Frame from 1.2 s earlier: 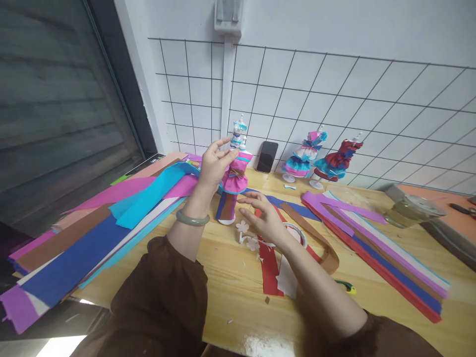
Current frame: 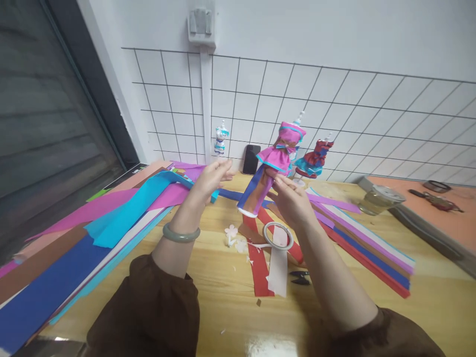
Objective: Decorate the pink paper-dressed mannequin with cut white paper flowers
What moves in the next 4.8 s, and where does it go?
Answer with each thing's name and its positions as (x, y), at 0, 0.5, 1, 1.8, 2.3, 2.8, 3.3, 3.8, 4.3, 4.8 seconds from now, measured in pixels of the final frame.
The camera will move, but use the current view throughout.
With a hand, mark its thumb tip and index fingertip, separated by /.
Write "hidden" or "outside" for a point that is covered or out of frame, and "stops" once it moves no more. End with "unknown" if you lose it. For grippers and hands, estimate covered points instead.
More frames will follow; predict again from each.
pink paper-dressed mannequin: (272, 167) (306, 155) (301, 151) (277, 140) (275, 136) (271, 132) (274, 130) (286, 133) (294, 138) (295, 136)
left hand: (232, 160)/(233, 166) (275, 194)/(266, 174) (279, 197)/(270, 176) (267, 183)/(268, 176) (265, 181)/(269, 175) (262, 178)/(269, 175) (265, 181)/(268, 173) (271, 189)/(270, 176) (276, 188)/(277, 179) (273, 182)/(275, 178)
right hand: (276, 179)/(268, 172) (310, 168)/(297, 161) (304, 170)/(296, 162) (290, 175)/(284, 172) (290, 174)/(278, 172) (295, 171)/(281, 171) (298, 170)/(286, 172) (278, 176)/(288, 165) (277, 179)/(291, 162) (278, 178)/(281, 164)

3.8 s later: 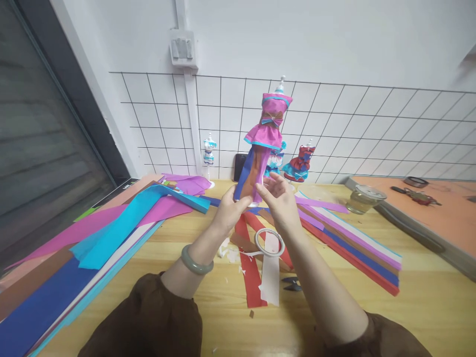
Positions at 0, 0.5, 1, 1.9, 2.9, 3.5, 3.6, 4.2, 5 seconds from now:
pink paper-dressed mannequin: (263, 145) (270, 149) (270, 148) (262, 147) (259, 147) (259, 148) (259, 147) (258, 145) (219, 122)
left hand: (254, 198)/(253, 186) (258, 197)/(259, 188) (254, 192)/(257, 186) (254, 191)/(258, 193) (252, 190)/(258, 189) (254, 190)/(258, 191) (253, 189)/(258, 192) (250, 188)/(253, 194) (218, 170)/(221, 175)
right hand: (259, 186)/(269, 173) (258, 188)/(271, 171) (258, 187)/(262, 173) (257, 189)/(260, 175) (257, 188)/(252, 177) (257, 190)/(258, 175) (257, 189)/(258, 174) (259, 187)/(258, 175) (233, 248)/(233, 251)

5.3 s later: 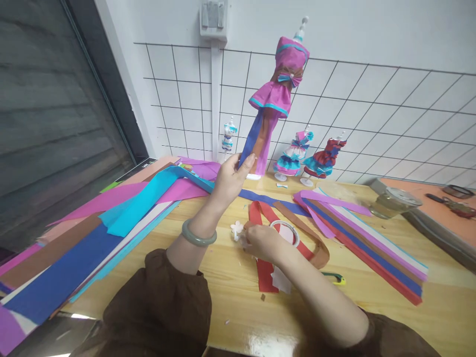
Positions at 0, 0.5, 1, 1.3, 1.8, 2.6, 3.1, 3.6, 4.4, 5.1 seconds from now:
pink paper-dressed mannequin: (269, 105) (265, 112) (290, 136) (291, 135) (296, 135) (293, 136) (295, 136) (297, 136) (291, 137) (291, 140)
white paper flower: (243, 243) (247, 249) (284, 182) (284, 179) (288, 180) (280, 180) (278, 180) (278, 182) (276, 181) (273, 184)
left hand: (255, 158)/(255, 163) (258, 158)/(256, 169) (281, 177)/(282, 184) (278, 176)/(283, 181) (287, 181)/(285, 186) (285, 184)/(285, 186) (286, 183)/(286, 188) (290, 187)/(288, 191) stops
right hand: (252, 245)/(248, 243) (256, 254)/(252, 256) (293, 186)/(290, 191) (294, 184)/(293, 192) (295, 182)/(295, 192) (293, 185)/(297, 195) (294, 180)/(296, 193) (292, 179)/(294, 187) (294, 177)/(292, 186) (287, 182)/(294, 178)

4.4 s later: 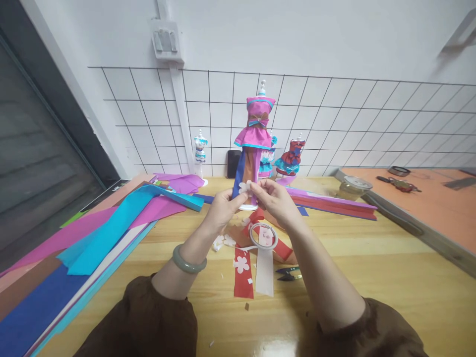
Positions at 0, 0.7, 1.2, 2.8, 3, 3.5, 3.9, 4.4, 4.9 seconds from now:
pink paper-dressed mannequin: (254, 145) (255, 147) (248, 150) (218, 185) (216, 191) stops
white paper flower: (245, 187) (245, 191) (242, 190) (217, 212) stops
left hand: (250, 193)/(249, 197) (251, 195)/(251, 197) (248, 195)/(248, 192) (218, 217)/(216, 210) unknown
right hand: (252, 183)/(255, 191) (249, 189)/(257, 183) (260, 178)/(262, 181) (206, 141)/(211, 155) (206, 151)/(211, 163) (208, 157)/(213, 167) (226, 157)/(223, 162) (311, 207)/(311, 203) (344, 212)/(334, 206)

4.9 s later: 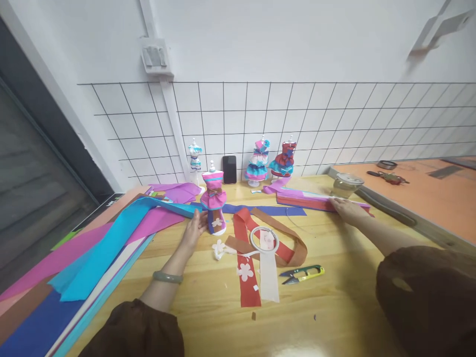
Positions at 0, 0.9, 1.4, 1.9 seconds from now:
bundle of multicolored paper strips: (321, 202) hidden hidden (401, 283)
left hand: (196, 211)/(207, 212) (196, 210)/(207, 212) (196, 210)/(206, 211) (183, 209)/(193, 208)

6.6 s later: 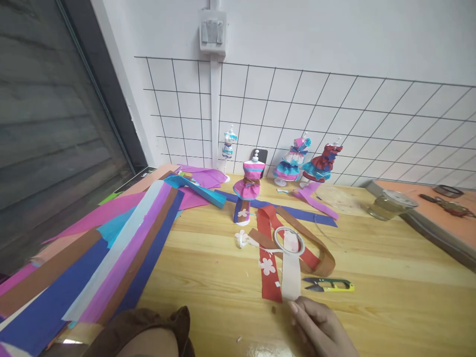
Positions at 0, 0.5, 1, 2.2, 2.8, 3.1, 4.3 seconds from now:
right hand: (290, 304)/(301, 335) (302, 280)/(318, 308) (290, 235)/(285, 236) (276, 247)/(271, 249) (278, 248)/(272, 249) (278, 248)/(272, 248) (279, 247)/(274, 244)

